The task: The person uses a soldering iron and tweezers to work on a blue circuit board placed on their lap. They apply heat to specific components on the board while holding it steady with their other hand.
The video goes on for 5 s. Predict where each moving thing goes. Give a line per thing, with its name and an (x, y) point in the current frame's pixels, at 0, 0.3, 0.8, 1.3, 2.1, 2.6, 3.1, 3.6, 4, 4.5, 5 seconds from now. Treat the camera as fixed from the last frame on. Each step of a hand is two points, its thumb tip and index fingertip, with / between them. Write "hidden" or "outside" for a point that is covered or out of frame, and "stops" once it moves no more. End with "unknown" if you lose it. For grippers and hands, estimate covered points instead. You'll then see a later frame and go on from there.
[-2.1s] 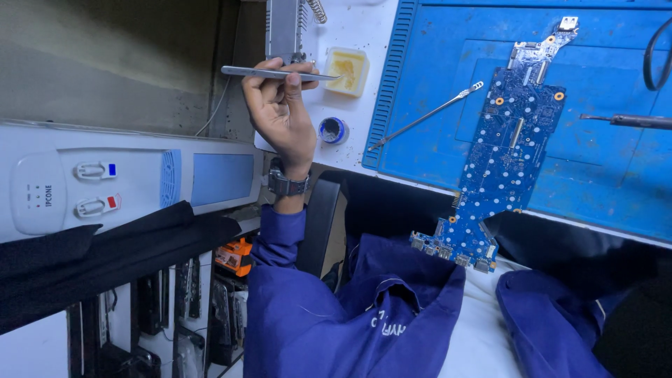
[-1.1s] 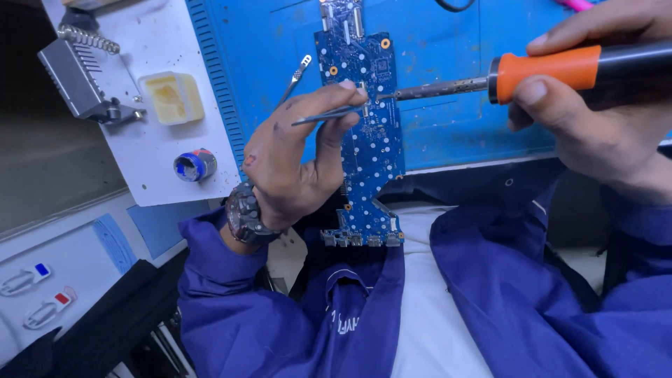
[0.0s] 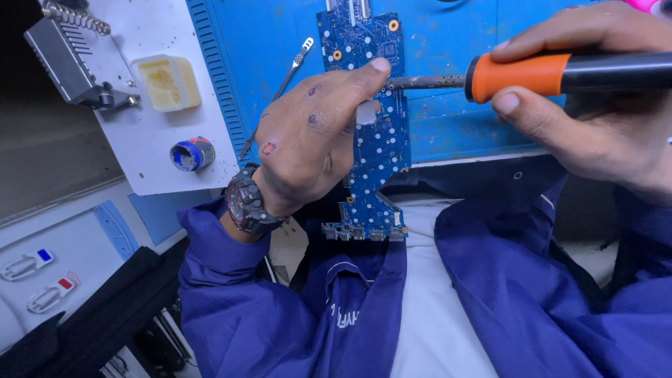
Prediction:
orange and black soldering iron: (517, 78) (516, 75) (518, 67) (517, 68) (523, 64) (514, 66) (512, 68) (511, 74) (516, 71) (514, 78) (519, 71)
metal tweezers: (368, 107) (370, 108) (380, 89) (378, 97) (381, 101) (382, 104) (383, 113) (384, 116) (382, 118) stops
left hand: (349, 92)/(373, 71) (345, 92)/(378, 71) (370, 82)/(380, 57) (363, 89)/(379, 63) (357, 90)/(381, 65) (356, 89)/(382, 67) (356, 96)/(384, 71) (355, 97)/(385, 71) stops
right hand: (496, 92)/(505, 51) (494, 90)/(502, 48) (510, 77)/(500, 46) (508, 78)/(499, 47) (533, 69)/(502, 43) (520, 75)/(493, 48) (517, 82)/(492, 48) (511, 88)/(489, 54) (516, 77)/(498, 51) (514, 96)/(506, 59) (521, 81)/(511, 49)

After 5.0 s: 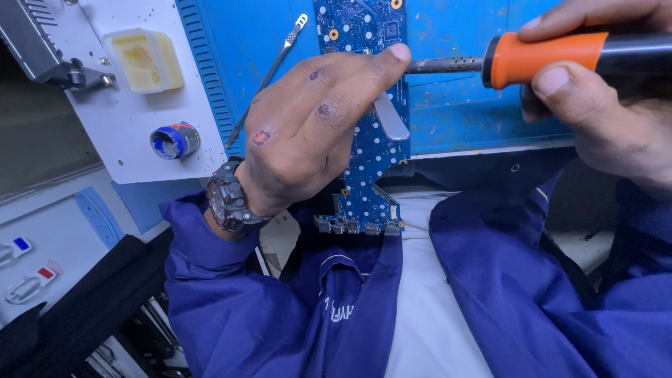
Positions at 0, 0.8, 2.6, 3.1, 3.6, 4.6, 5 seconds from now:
orange and black soldering iron: (539, 58) (536, 47) hidden hidden (559, 86) (551, 75) (551, 71)
metal tweezers: (386, 111) (264, 131) outside stops
thin metal spatula tool: (267, 80) (267, 80) (285, 25) (289, 27) (268, 49) (248, 38) (245, 37)
left hand: (357, 83)/(394, 55) (296, 84)/(281, 65) (295, 40)/(280, 46) (286, 40)/(283, 49) (284, 49)/(298, 50) (301, 20)/(312, 40) (301, 25)/(316, 42)
right hand: (542, 69)/(530, 33) (547, 52)/(534, 18) unknown

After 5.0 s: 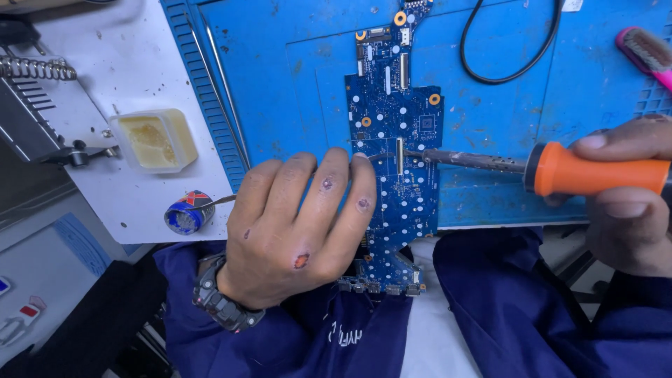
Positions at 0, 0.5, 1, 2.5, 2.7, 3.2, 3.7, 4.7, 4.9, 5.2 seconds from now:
orange and black soldering iron: (574, 172) (572, 172) (558, 194) (554, 198) (554, 201) (556, 202) (549, 214) stops
thin metal spatula tool: (294, 178) (300, 185) (304, 179) (309, 186) (304, 184) (303, 173) (302, 174) stops
left hand: (350, 161)/(358, 164) (367, 160)/(367, 163) (367, 149)/(365, 151) (379, 146)/(371, 150) (371, 143)/(371, 150) (374, 144)/(372, 144) (374, 139)/(372, 147) (371, 140)/(370, 147) (368, 139)/(369, 147) (366, 140)/(367, 148)
right hand: (632, 189)/(587, 144) (619, 185)/(582, 143) (573, 209)/(560, 165) (569, 216)/(561, 166) (566, 222)/(558, 168) (581, 226)/(563, 175) (543, 216)/(561, 203) (556, 234)/(557, 177) (554, 233)/(556, 172) (554, 237)/(553, 173)

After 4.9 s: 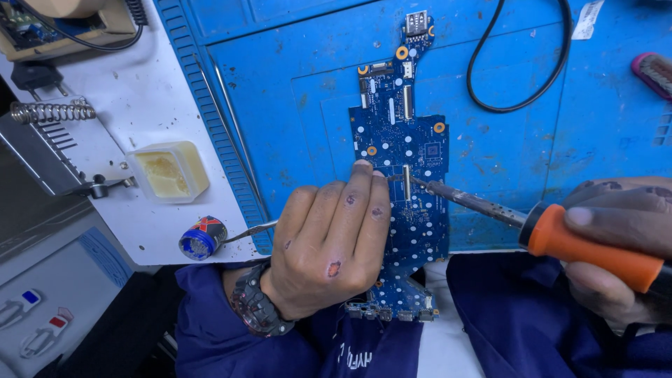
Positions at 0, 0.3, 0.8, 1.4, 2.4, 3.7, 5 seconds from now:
left hand: (378, 171)/(379, 178) (376, 173)/(377, 179) (372, 169)/(374, 178) (386, 175)/(378, 179) (379, 169)/(376, 183) (377, 177)/(374, 177) (327, 198)/(336, 192)
right hand: (575, 257)/(575, 194) (575, 261)/(571, 195) (577, 254)/(571, 203) (568, 263)/(566, 197) (572, 266)/(566, 202) (603, 264)/(583, 206) unknown

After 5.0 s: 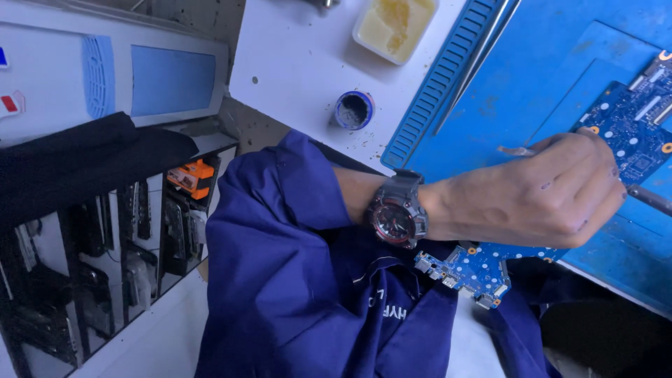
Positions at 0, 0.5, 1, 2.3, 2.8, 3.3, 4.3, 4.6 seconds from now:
orange and black soldering iron: hidden hidden outside hidden (620, 347) (627, 346) (625, 347) (618, 342)
thin metal spatula tool: (530, 153) (539, 149) (506, 147) (521, 134) (519, 139) (525, 136) (522, 133) (528, 135)
left hand: (584, 151)/(561, 154) (588, 153)/(557, 182) (607, 160)/(564, 170) (612, 141)/(577, 163) (607, 144)/(577, 163) (612, 146)/(583, 160) (609, 140)/(584, 157) (611, 146)/(583, 158)

